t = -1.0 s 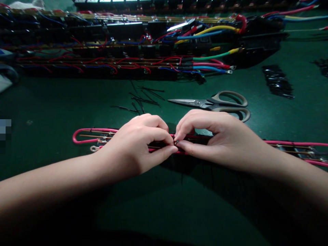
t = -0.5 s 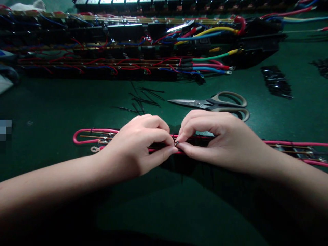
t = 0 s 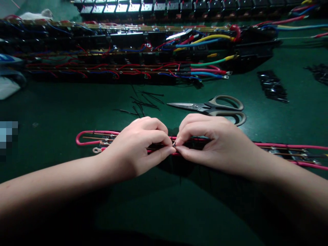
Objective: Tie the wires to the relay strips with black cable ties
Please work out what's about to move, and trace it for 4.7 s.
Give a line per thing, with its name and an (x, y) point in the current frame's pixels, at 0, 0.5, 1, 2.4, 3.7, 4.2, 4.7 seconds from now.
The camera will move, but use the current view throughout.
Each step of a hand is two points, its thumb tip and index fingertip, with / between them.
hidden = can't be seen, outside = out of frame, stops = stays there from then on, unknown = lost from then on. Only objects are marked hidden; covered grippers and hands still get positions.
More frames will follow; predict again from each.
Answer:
black cable tie: (174, 145) (172, 144) (171, 144) (174, 145) (171, 157) (172, 159) (173, 160)
left hand: (169, 144)/(167, 150) (167, 144)/(166, 150) (168, 144)/(166, 150) (168, 145)/(169, 150) (168, 168)/(172, 168) (170, 177)/(175, 172) (170, 191)/(171, 186)
right hand: (177, 146)/(179, 150) (178, 146)/(175, 151) (173, 145)/(173, 149) (176, 145)/(177, 150) (173, 156)/(173, 154) (175, 155)/(174, 154) (177, 152)/(173, 153)

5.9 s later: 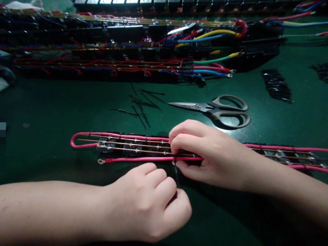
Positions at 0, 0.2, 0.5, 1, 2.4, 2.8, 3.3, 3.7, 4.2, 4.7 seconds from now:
left hand: (176, 194)/(179, 193) (176, 193)/(173, 196) (174, 194)/(169, 200) (178, 196)/(170, 206) (175, 173)/(166, 186) (177, 175)/(167, 187) (173, 175)/(174, 178) (173, 177)/(175, 176) (172, 180)/(177, 178) (176, 182)/(177, 179)

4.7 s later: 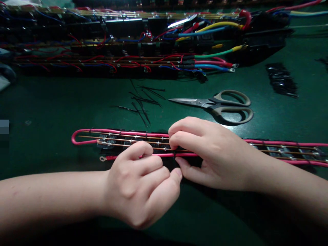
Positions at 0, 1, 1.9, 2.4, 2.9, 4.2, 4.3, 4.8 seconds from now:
grey-handled scissors: (212, 105) (212, 105) (212, 105) (212, 105) (212, 105) (284, 163) (268, 186) (252, 162)
black relay strip with looped red wire: (202, 148) (202, 148) (202, 148) (202, 148) (200, 149) (167, 131) (166, 132) (157, 132)
black cable tie: (174, 158) (174, 154) (174, 155) (175, 154) hidden hidden hidden (110, 134)
left hand: (177, 177)/(178, 174) (173, 171)/(177, 170) (176, 183)/(173, 181) (179, 179)/(172, 178) (185, 194)/(179, 168) (110, 130)/(120, 119) (101, 127)/(113, 115) (159, 166)/(161, 165)

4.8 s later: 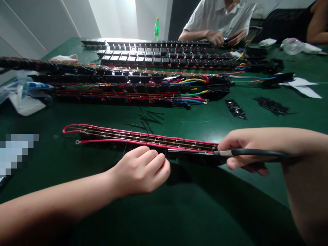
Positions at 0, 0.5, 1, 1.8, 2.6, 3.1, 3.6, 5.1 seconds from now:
grey-handled scissors: (220, 154) (209, 157) (207, 158) (208, 157) hidden hidden (197, 166) (188, 162)
left hand: (165, 162)/(166, 162) (163, 162)/(165, 161) (164, 163)/(165, 161) (161, 160)/(164, 158) (129, 163)/(138, 164) (141, 164)/(144, 163) (140, 162)/(144, 159) (143, 161)/(147, 161)
right hand: (220, 167)/(230, 164) (212, 170)/(222, 169) (208, 171)/(225, 170) (208, 169)/(223, 172) unknown

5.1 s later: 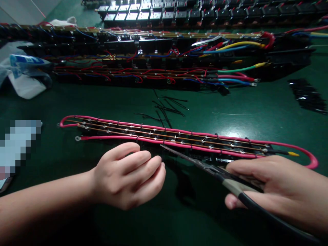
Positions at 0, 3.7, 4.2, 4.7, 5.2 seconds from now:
grey-handled scissors: (223, 177) hidden hidden (239, 180) (238, 178)
black cable tie: (138, 139) (172, 150) stops
left hand: (159, 171)/(163, 170) (168, 178)/(173, 177) (171, 174)/(171, 177) (168, 177)/(171, 175) (168, 175)/(169, 174)

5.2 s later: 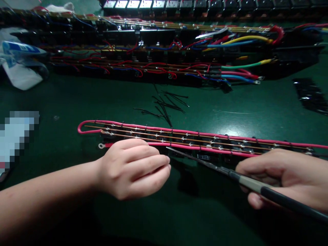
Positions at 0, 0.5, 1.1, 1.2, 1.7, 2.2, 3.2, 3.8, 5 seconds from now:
grey-handled scissors: (235, 176) (232, 175) (229, 176) (232, 182) (197, 189) stops
black relay strip with looped red wire: (209, 144) (209, 144) (209, 144) (209, 144) (209, 144) (209, 144) (209, 144) (198, 143) (194, 147)
bunch of black cable tie offcuts: hidden hidden (171, 168) (171, 167) (183, 187) (182, 203) (316, 92) hidden hidden
left hand: (165, 171)/(166, 170) (165, 165)/(166, 169) (170, 180)/(165, 188) (167, 180)/(164, 187) (173, 192)/(164, 203) (180, 209)/(182, 222) (167, 187)/(184, 185) (161, 151)/(167, 138) (149, 148)/(155, 131)
right hand: (238, 200)/(252, 201) (233, 198)/(257, 200) (248, 190)/(246, 187) (249, 193)/(246, 192) (218, 193)/(204, 174) (193, 209)/(186, 211) (321, 95)/outside (236, 152)/(228, 131) (226, 157)/(218, 130)

